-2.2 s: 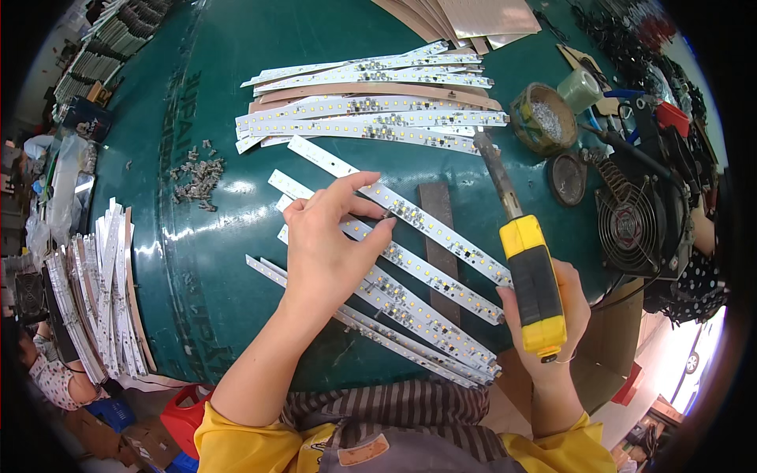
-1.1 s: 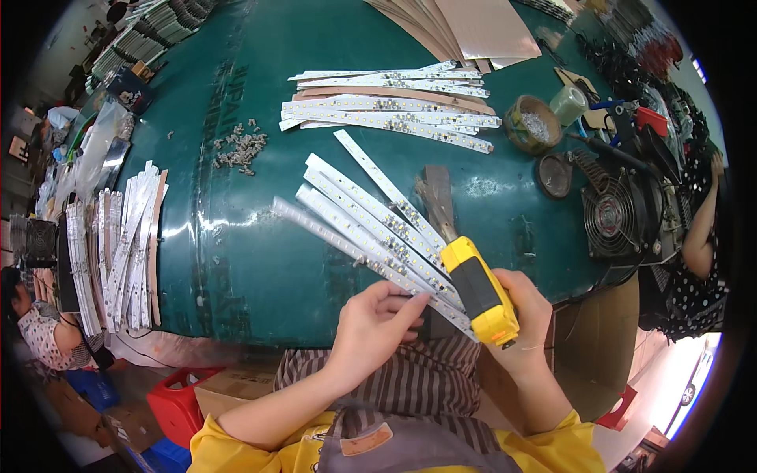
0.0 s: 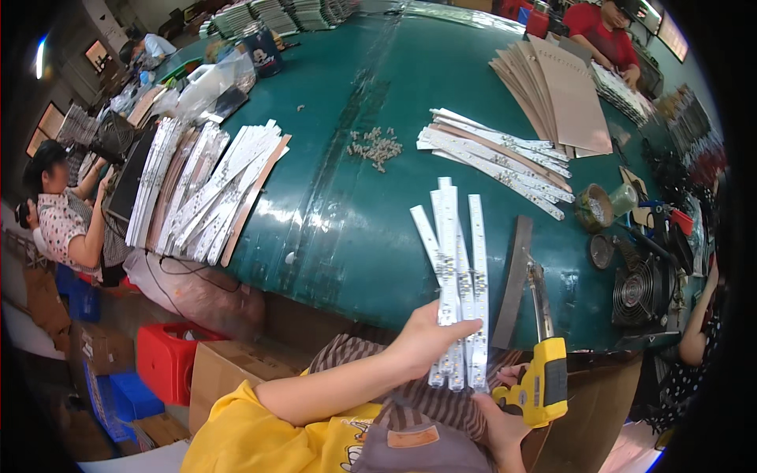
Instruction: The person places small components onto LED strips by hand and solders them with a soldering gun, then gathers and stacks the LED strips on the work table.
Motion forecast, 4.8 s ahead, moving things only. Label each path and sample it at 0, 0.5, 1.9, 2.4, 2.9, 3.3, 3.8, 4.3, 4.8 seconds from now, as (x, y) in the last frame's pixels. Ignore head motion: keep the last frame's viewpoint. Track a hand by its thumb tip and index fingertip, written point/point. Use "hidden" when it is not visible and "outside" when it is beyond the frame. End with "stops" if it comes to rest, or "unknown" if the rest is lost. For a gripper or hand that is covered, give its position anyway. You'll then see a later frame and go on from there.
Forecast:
yellow soldering gun: (548, 358) (584, 345) (582, 361) (580, 373) (577, 373) (574, 375) (577, 377) (583, 390) (586, 394)
small bunch of white LED strips: (455, 284) (389, 78) (417, 84) stops
large bunch of white and copper-backed LED strips: (503, 144) (503, 144) (508, 152) (510, 149) (514, 151) (519, 152) (497, 230) (496, 237) (496, 237)
single white LED strip: hidden hidden hidden hidden hidden hidden (484, 265) (483, 285) (480, 298)
left hand: (477, 322)/(476, 307) (415, 77)/(419, 79) (486, 172)/(496, 132) (483, 167)/(490, 135) (496, 159)/(499, 137) (503, 159)/(511, 148) (475, 269)/(505, 228) (471, 277)/(489, 273) (486, 292)/(490, 285)
right hand: (474, 395)/(521, 363) (529, 372)/(563, 354) (534, 377)/(562, 367) (534, 385)/(560, 376) (536, 385)/(558, 377) (535, 387)/(554, 379) (538, 390)/(558, 381) (543, 398)/(562, 389) (547, 401)/(565, 392)

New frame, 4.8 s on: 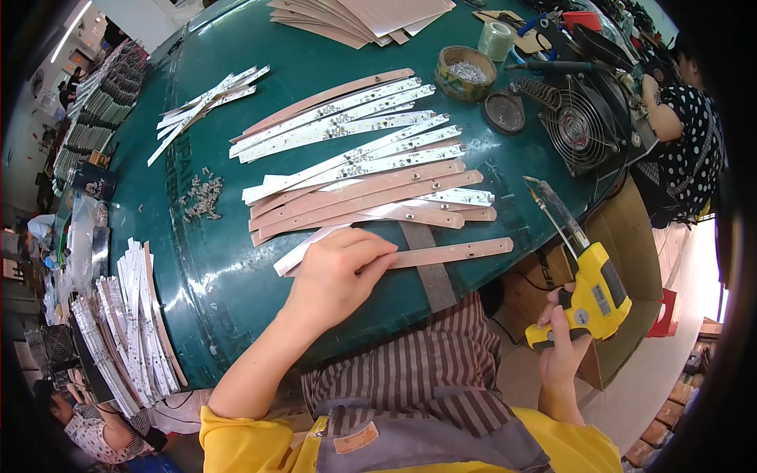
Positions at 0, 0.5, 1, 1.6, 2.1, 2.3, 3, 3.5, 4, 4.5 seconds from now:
yellow soldering gun: (594, 274) (590, 273) (592, 275) (594, 273) (595, 272) (596, 274) (595, 271) (595, 269) (596, 266) (600, 259)
large bunch of white and copper-backed LED strips: (364, 192) (364, 192) (366, 193) (388, 190) (394, 195) (402, 209) (391, 223) stops
left hand: (392, 257)/(391, 247) (363, 283)/(367, 277) (346, 226)/(350, 192) (337, 208)/(344, 185) (364, 219)/(380, 188) (372, 228)/(389, 200) (359, 213)/(359, 190) (348, 192)/(339, 180) (355, 188)/(352, 175) (353, 191)/(344, 179)
right hand: (553, 310)/(568, 285) (551, 308)/(566, 283) (551, 310)/(567, 285) (558, 304)/(572, 282) (559, 303)/(572, 280) (560, 304)/(574, 281) (559, 303)/(573, 279) (560, 302)/(573, 277) (559, 299)/(572, 277) (561, 291)/(572, 268)

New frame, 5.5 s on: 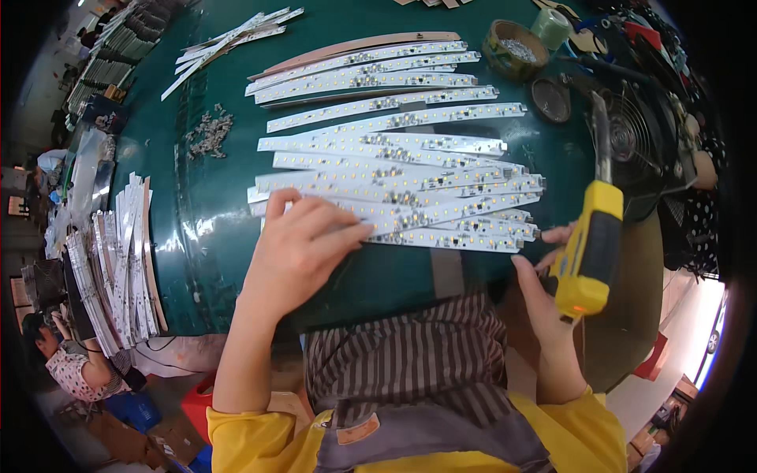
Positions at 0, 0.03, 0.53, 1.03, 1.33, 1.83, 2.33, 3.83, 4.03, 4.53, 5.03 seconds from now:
yellow soldering gun: (596, 222) (589, 223) (559, 235) (581, 259) (604, 282) (598, 269) (598, 271) (560, 319) (558, 321) (550, 292) (549, 290)
small gray component: hidden hidden hidden hidden hidden (209, 163) hidden (378, 241) (387, 246) (470, 346) (424, 293)
left hand: (353, 253)/(369, 237) (350, 248)/(365, 232) (339, 221)/(367, 213) (352, 219)/(375, 213) (206, 162)/(197, 152) (207, 168)/(204, 159) (253, 172)/(238, 153) (371, 251)/(366, 240) (373, 258)/(372, 250) (457, 364)/(461, 350) (421, 329)/(432, 317)
right hand: (519, 268)/(565, 231) (516, 263)/(561, 232) (506, 264)/(543, 243) (517, 282)/(541, 265) (539, 300)/(572, 272) (541, 294)/(570, 266) (542, 296)/(567, 269) (508, 345)/(512, 311) (497, 351)/(508, 316) (470, 355)/(506, 308) (480, 343)/(508, 298)

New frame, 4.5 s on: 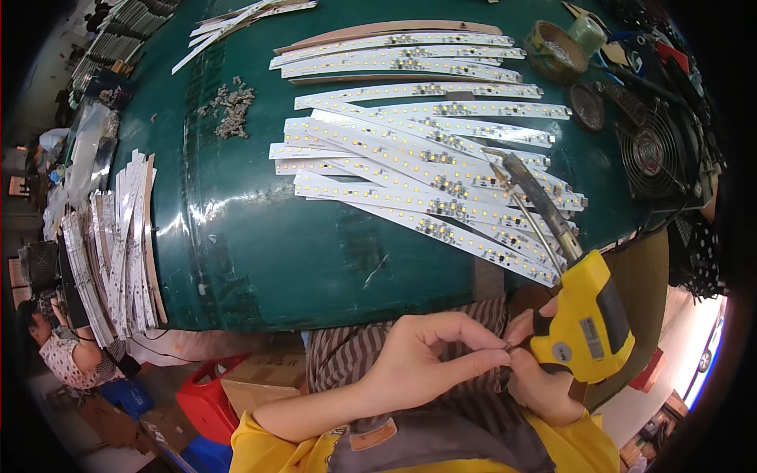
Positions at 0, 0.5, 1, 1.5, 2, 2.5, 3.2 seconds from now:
yellow soldering gun: (584, 293) (584, 291) (570, 313) (545, 326) (533, 326) (538, 314) (551, 317)
small gray component: (507, 348) (462, 291) (415, 235) stops
left hand: (493, 366)/(498, 352) (458, 329)/(474, 317) (403, 242)/(403, 234) (401, 248)/(408, 239) stops
right hand: (503, 357)/(541, 308) (515, 344)/(542, 298) (531, 353)/(527, 317) (511, 362)/(514, 345) (505, 355)/(512, 339) (511, 356)/(513, 332) (516, 360)/(517, 342)

